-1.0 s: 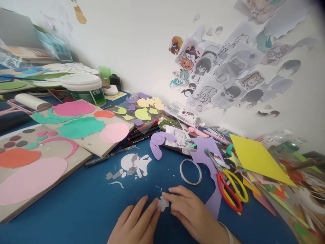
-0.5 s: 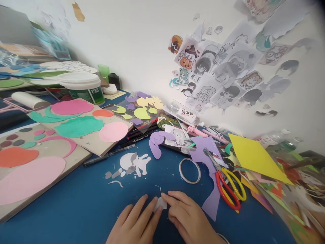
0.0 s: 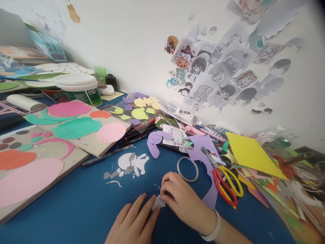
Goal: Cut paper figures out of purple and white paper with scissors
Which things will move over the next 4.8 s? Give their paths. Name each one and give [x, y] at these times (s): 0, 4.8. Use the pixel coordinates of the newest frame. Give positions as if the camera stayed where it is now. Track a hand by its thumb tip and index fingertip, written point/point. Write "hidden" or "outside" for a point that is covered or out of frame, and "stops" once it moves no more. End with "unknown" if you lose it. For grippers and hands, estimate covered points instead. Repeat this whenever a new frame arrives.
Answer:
small white paper piece: [159, 203] [154, 198]
right hand: [166, 194]/[163, 199] [190, 183]/[182, 183]

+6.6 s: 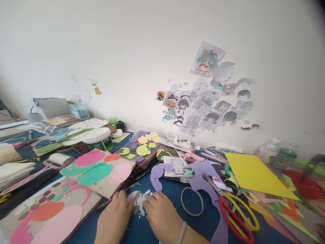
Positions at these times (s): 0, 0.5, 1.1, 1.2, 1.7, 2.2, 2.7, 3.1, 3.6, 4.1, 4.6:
white paper figure cutout: [139, 201] [143, 200] [143, 200] [142, 200] [143, 201] [142, 201] [147, 203] [147, 201] stops
left hand: [130, 197]/[125, 201] [133, 195]/[136, 191] [136, 195]/[137, 193] [136, 195]/[138, 191] [137, 195]/[141, 192] [136, 188]/[137, 188] [148, 200]/[150, 189] [148, 202]/[150, 193] [150, 202]/[148, 199] [149, 203]/[151, 193] [148, 203]/[151, 193]
right hand: [147, 211]/[142, 206] [149, 210]/[143, 206] [149, 211]/[143, 205] [149, 211]/[143, 205] [149, 210]/[142, 204] [154, 204]/[144, 197] [155, 199]/[153, 198] [156, 199]/[154, 202] [160, 194]/[158, 197] stops

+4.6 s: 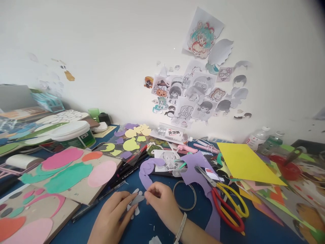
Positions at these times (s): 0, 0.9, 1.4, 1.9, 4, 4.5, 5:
white paper figure cutout: [133, 203] [133, 206] [133, 205] [134, 205] [125, 205] stops
gray paper template piece: [138, 199] [139, 197] [140, 197] [140, 198] [154, 225] [154, 226] [132, 226]
left hand: [135, 206]/[138, 194] [132, 205]/[134, 199] stops
right hand: [147, 194]/[146, 198] [148, 193]/[149, 199] [149, 193]/[149, 197] [148, 194]/[148, 199] [163, 222]/[161, 226] [163, 223]/[162, 227] [161, 220]/[163, 227]

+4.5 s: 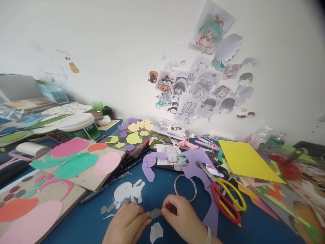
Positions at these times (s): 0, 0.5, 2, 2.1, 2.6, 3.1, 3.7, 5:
gray paper template piece: [155, 213] [135, 212] [112, 193] [112, 191] [113, 190] [113, 190] [113, 190] hidden
left hand: [146, 218]/[150, 218] [126, 226]/[130, 221] [106, 207]/[107, 205] [107, 203]/[107, 204] [110, 201]/[109, 204] [105, 202]/[105, 203] [105, 203]/[106, 203] [118, 198]/[117, 194]
right hand: [164, 211]/[163, 214] [163, 208]/[164, 215] [162, 210]/[160, 216] [162, 210]/[160, 217] [162, 211]/[159, 218] [163, 213]/[159, 219] [151, 200]/[145, 201] [141, 203]/[132, 193]

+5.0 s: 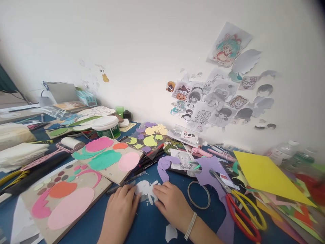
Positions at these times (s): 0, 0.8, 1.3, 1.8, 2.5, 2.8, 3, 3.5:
white paper figure cutout: [146, 190] [139, 181] [131, 179] [132, 181] [132, 182] [129, 182] [129, 182] [125, 183]
small white paper piece: [171, 232] [171, 232] [171, 232] [171, 232] [168, 227] [162, 221] [159, 219] [147, 203]
left hand: [138, 193]/[137, 189] [131, 188]/[135, 176] [122, 187]/[125, 179] [124, 188]/[125, 181] [122, 190]/[122, 182] [119, 190]/[119, 183] [118, 191]/[118, 183] [113, 193]/[113, 186]
right hand: [157, 201]/[150, 191] [155, 202]/[146, 191] [167, 193]/[159, 194] [183, 235]/[177, 229] outside/[168, 232] outside/[162, 226] outside/[160, 221] [137, 242]/[148, 203]

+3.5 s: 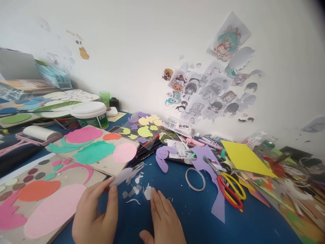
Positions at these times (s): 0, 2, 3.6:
white paper figure cutout: [127, 175] [181, 212] [183, 216]
left hand: [115, 186]/[113, 178] outside/[196, 220] outside/[200, 206]
right hand: [141, 230]/[150, 192] outside/[192, 231] unknown

